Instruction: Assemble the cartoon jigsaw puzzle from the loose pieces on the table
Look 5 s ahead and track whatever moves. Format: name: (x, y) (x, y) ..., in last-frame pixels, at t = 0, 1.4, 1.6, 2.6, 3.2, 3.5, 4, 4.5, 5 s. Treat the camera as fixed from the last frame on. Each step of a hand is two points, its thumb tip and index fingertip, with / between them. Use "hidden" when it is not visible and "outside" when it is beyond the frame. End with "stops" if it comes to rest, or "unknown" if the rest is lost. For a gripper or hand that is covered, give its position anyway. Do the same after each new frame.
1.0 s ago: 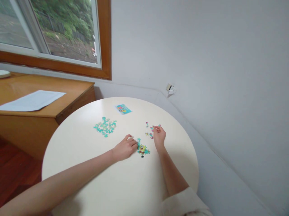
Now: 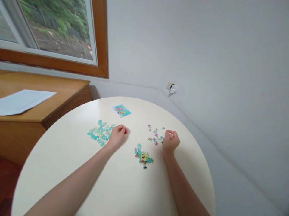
small jigsaw piece: (161, 139) (157, 139) (158, 138) (152, 133) (151, 133) (150, 133) (149, 133) (148, 133) (146, 136)
left hand: (124, 130)/(127, 132) (121, 128)/(123, 128) (121, 128)/(123, 128) (122, 128)/(124, 128) (123, 128)/(125, 129) (123, 128)/(125, 129) (123, 128)/(125, 129) (123, 128)/(125, 129) (126, 129)/(128, 129)
right hand: (167, 132)/(166, 132) (159, 139)/(159, 138) (159, 139)/(158, 138) (152, 135)/(150, 132) (151, 134)/(149, 132) (151, 134)/(148, 132) (150, 135)/(147, 132) (148, 135)/(146, 133) (146, 136)/(146, 133)

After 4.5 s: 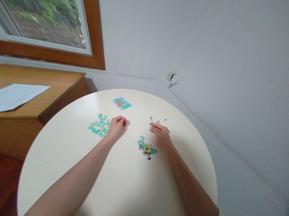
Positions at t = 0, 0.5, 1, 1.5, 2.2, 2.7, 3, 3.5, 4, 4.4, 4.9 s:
small jigsaw piece: (151, 125) (148, 129) (141, 132) stops
left hand: (124, 121)/(126, 122) (128, 122)/(130, 122) (142, 135)/(144, 130) (141, 134)/(142, 134) (141, 134)/(141, 135) (141, 134)/(140, 135) (141, 133)/(138, 137) stops
right hand: (151, 127)/(148, 125) (149, 128)/(148, 125) (141, 133)/(143, 132) (140, 134)/(143, 133) stops

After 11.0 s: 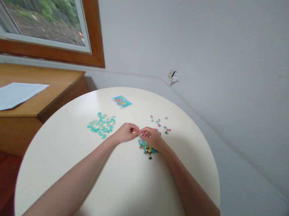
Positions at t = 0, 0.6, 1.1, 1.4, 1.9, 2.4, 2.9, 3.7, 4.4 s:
right hand: (141, 136)/(138, 134) (142, 137)/(138, 134) (140, 135)/(139, 134) (141, 133)/(140, 132) (141, 134)/(140, 132) (141, 133)/(140, 133) (141, 134)/(139, 134) (141, 133)/(140, 133) (166, 127)/(162, 124)

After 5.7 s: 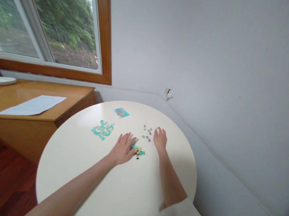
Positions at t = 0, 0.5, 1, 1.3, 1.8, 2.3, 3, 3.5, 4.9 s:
small group of loose colorful puzzle pieces: (148, 133) (146, 133) (146, 136) (148, 139) (150, 143) (150, 143) (152, 139) stops
left hand: (136, 151)/(137, 139) (136, 155)/(139, 147) (136, 156)/(138, 147) (133, 157)/(136, 148) (132, 149)/(136, 144) (129, 140)/(133, 140) (129, 141)/(132, 140) (129, 142)/(132, 143) (133, 147)/(134, 145)
right hand: (156, 130)/(158, 127) (147, 127)/(152, 122) (144, 130)/(144, 125) (146, 136)/(146, 130) (148, 139)/(149, 138) (147, 140)/(149, 138) (147, 136)/(147, 135) (137, 138)/(138, 134) (133, 143)/(136, 143)

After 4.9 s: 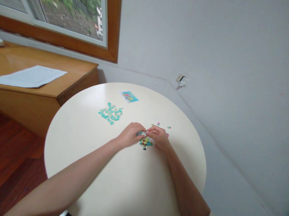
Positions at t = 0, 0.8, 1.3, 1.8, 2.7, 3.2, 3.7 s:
left hand: (145, 136)/(146, 134) (144, 136)/(145, 133) (142, 137)/(139, 136) (139, 141)/(136, 141) (139, 144)/(135, 143) (141, 148)/(137, 146) (138, 139)/(133, 137)
right hand: (145, 132)/(148, 132) (148, 129)/(148, 128) stops

